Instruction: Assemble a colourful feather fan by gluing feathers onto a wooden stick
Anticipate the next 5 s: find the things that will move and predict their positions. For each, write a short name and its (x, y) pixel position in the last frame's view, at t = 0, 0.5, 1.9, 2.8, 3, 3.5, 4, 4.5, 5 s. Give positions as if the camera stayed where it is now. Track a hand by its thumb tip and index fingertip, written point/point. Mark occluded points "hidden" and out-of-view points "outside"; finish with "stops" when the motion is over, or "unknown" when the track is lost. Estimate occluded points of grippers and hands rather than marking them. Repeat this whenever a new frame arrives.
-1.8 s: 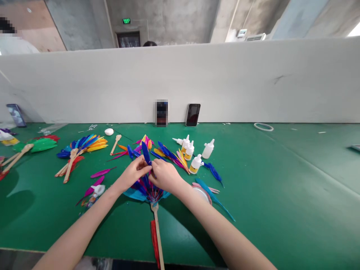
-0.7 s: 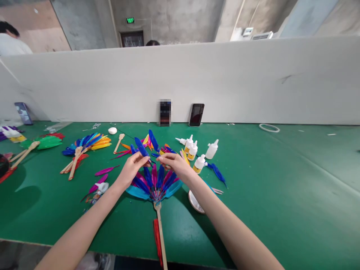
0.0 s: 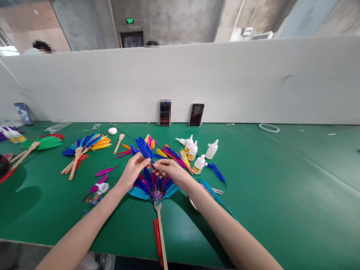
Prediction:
dark blue feather: (142, 149) (142, 155) (156, 162) (157, 162) stops
dark blue feather: (147, 149) (147, 149) (155, 149) stops
left hand: (152, 159)/(150, 161) (144, 152)/(140, 158) (152, 163)/(150, 166) (153, 163)/(151, 168) (153, 164)/(150, 169) (152, 165)/(151, 170) (154, 165)/(153, 167) (152, 164)/(153, 168) (155, 166)/(153, 169)
right hand: (152, 164)/(154, 169) (152, 166)/(155, 170) (169, 154)/(169, 160) (169, 155)/(170, 161) stops

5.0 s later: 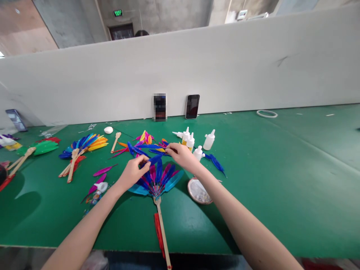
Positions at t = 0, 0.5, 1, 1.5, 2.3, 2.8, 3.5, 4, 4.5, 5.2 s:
dark blue feather: (150, 147) (150, 147) (151, 146) (151, 146) (154, 153) stops
left hand: (150, 162)/(149, 166) (150, 162)/(148, 166) (147, 161)/(150, 162) (146, 160)/(147, 162) (144, 156)/(143, 157) (142, 156)/(144, 157) (145, 158)/(144, 161) (144, 159)/(145, 163) (145, 155)/(143, 160) (144, 158)/(145, 161)
right hand: (165, 149)/(168, 156) (165, 149)/(167, 156) (166, 148)/(169, 154) (166, 149)/(167, 155) (162, 154)/(161, 160) stops

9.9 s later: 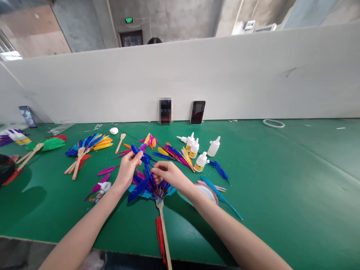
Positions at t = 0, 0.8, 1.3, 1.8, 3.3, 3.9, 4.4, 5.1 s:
dark blue feather: (141, 156) (143, 153) (145, 153) (154, 143) (146, 149) (152, 144) (149, 144) (151, 147)
dark blue feather: (138, 189) (138, 185) (139, 182) (137, 155) (139, 151) (144, 149) (133, 149) (146, 144)
left hand: (144, 151)/(140, 159) (154, 159)/(149, 162) (130, 143)/(132, 152) (154, 157)/(150, 165) (147, 153)/(143, 158) (132, 143)/(135, 151) (146, 151)/(146, 155) (152, 156)/(150, 165)
right hand: (150, 170)/(155, 174) (150, 166)/(156, 171) (153, 165)/(158, 169) (157, 158)/(159, 162) (152, 165)/(157, 168) (155, 161)/(159, 165) (156, 159)/(155, 164) (147, 166)/(154, 170)

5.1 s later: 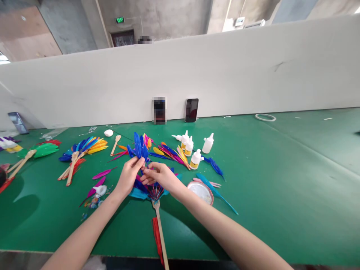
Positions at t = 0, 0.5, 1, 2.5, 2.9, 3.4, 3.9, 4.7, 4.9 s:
dark blue feather: (143, 149) (144, 147) (136, 147) (146, 150) (148, 150) (147, 150) (147, 151) (134, 146) (137, 147)
dark blue feather: (138, 146) (140, 150) (156, 156) (154, 158) (156, 159) (154, 160) (154, 158) (148, 156) (150, 157)
left hand: (144, 158)/(143, 167) (145, 158)/(141, 167) (142, 155)/(148, 158) (151, 163)/(146, 174) (153, 166)/(148, 176) (151, 165)/(146, 175) (152, 165)/(148, 174) (145, 160)/(141, 169) (146, 162)/(143, 170)
right hand: (139, 169)/(147, 172) (147, 164)/(148, 166) (151, 158)/(160, 164) (154, 158)/(157, 160) (154, 163)/(156, 165) (159, 161)/(161, 164) (152, 163)/(156, 167) (157, 158)/(158, 160) (151, 162)/(152, 163)

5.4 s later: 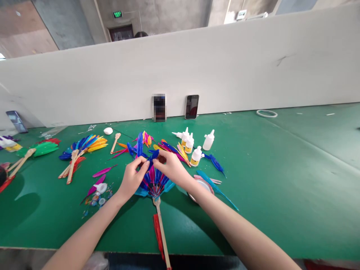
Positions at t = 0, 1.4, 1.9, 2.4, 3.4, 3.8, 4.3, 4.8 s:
dark blue feather: (154, 156) (154, 158) (155, 158) (155, 158) (155, 157) (153, 155) (157, 155) (155, 144)
right hand: (154, 160)/(162, 163) (155, 162)/(162, 164) (153, 163)/(159, 166) (157, 162)/(158, 166) (149, 161)/(158, 164) (162, 144)/(164, 152) (156, 150)/(162, 157) (166, 139)/(163, 149)

